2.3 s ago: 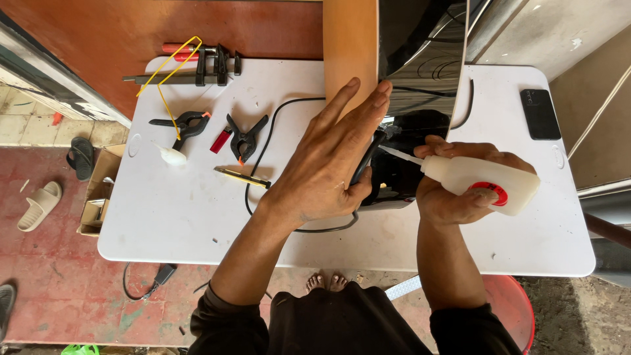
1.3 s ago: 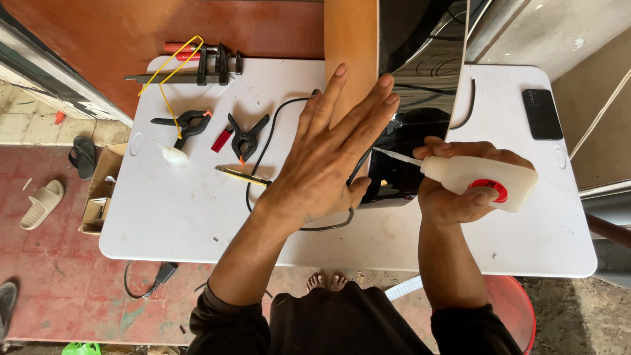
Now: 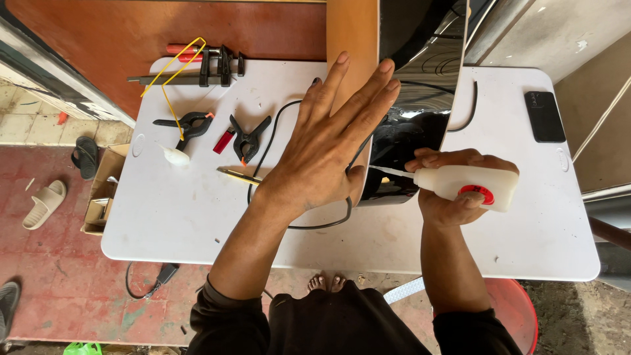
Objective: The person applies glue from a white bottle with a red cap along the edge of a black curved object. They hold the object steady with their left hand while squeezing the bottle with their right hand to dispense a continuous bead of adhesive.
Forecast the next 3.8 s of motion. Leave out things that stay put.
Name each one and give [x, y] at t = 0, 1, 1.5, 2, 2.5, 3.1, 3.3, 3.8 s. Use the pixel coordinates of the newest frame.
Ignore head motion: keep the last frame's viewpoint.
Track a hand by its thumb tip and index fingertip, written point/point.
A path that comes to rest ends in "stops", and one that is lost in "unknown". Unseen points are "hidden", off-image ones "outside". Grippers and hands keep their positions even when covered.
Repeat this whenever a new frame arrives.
left hand: [348, 166]/[395, 87] [353, 133]/[400, 89] [337, 187]/[349, 136] [380, 215]/[353, 154] [388, 216]/[360, 163] [378, 182]/[351, 137] [375, 171]/[335, 125] [374, 168]/[335, 126]
right hand: [475, 196]/[480, 170] [493, 193]/[488, 162] [499, 181]/[491, 146] [502, 177]/[493, 144] [505, 177]/[488, 145] [525, 161]/[502, 120] [513, 153]/[500, 110] [489, 164]/[507, 126]

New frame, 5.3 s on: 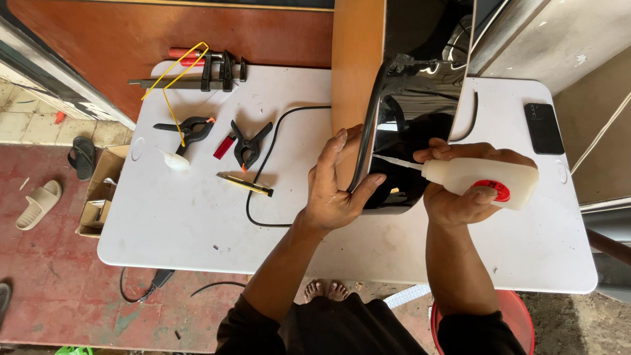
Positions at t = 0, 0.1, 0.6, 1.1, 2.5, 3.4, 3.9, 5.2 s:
left hand: [380, 175]/[343, 134] [381, 175]/[345, 132] [379, 174]/[354, 136] [379, 169]/[354, 131] [373, 182]/[356, 131] [384, 184]/[367, 125] [385, 185]/[348, 129] [384, 192]/[363, 136]
right hand: [490, 185]/[494, 153] [491, 174]/[494, 146] [487, 170]/[494, 141] [479, 180]/[485, 151] [489, 193]/[490, 163] [523, 169]/[509, 129] [489, 176]/[507, 143] [483, 176]/[488, 147]

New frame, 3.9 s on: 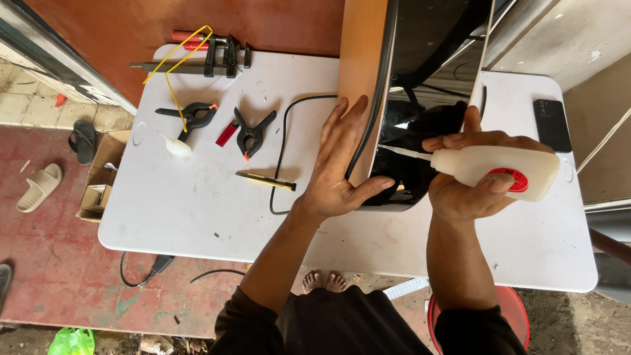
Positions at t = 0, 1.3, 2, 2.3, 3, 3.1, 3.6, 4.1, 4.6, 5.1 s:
left hand: [393, 177]/[358, 118] [391, 184]/[373, 125] [381, 167]/[376, 124] [386, 170]/[373, 129] [398, 179]/[383, 122] [399, 180]/[383, 122] [398, 185]/[382, 129] [395, 188]/[381, 137] [400, 189]/[386, 137] [399, 185]/[386, 133]
right hand: [503, 171]/[523, 137] [497, 171]/[502, 141] [501, 184]/[505, 156] [513, 176]/[527, 136] [529, 176]/[527, 133] [530, 179]/[525, 140] [529, 185]/[529, 148] [523, 197]/[530, 160] [522, 191]/[526, 160] [514, 184]/[521, 156]

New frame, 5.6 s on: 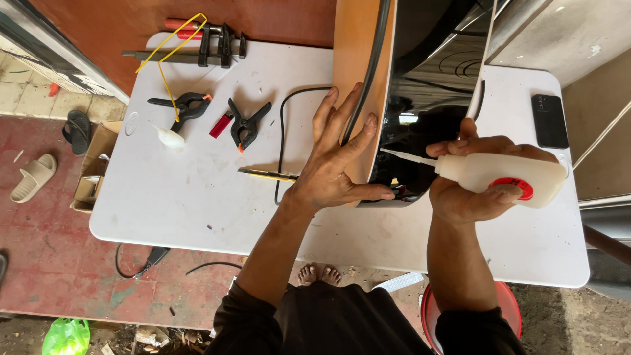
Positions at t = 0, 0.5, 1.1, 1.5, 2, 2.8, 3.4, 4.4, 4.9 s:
left hand: [396, 196]/[375, 121] [395, 193]/[374, 119] [376, 155]/[375, 121] [382, 140]/[374, 127] [375, 159]/[374, 128] [377, 161]/[371, 134] [369, 178]/[370, 136] [383, 189]/[372, 136] [385, 194]/[372, 137]
right hand: [512, 183]/[521, 151] [499, 187]/[497, 163] [511, 188]/[512, 156] [527, 191]/[518, 152] [525, 188]/[521, 146] [520, 184]/[525, 143] [521, 186]/[521, 151] [569, 186]/[534, 136] [517, 203]/[519, 166]

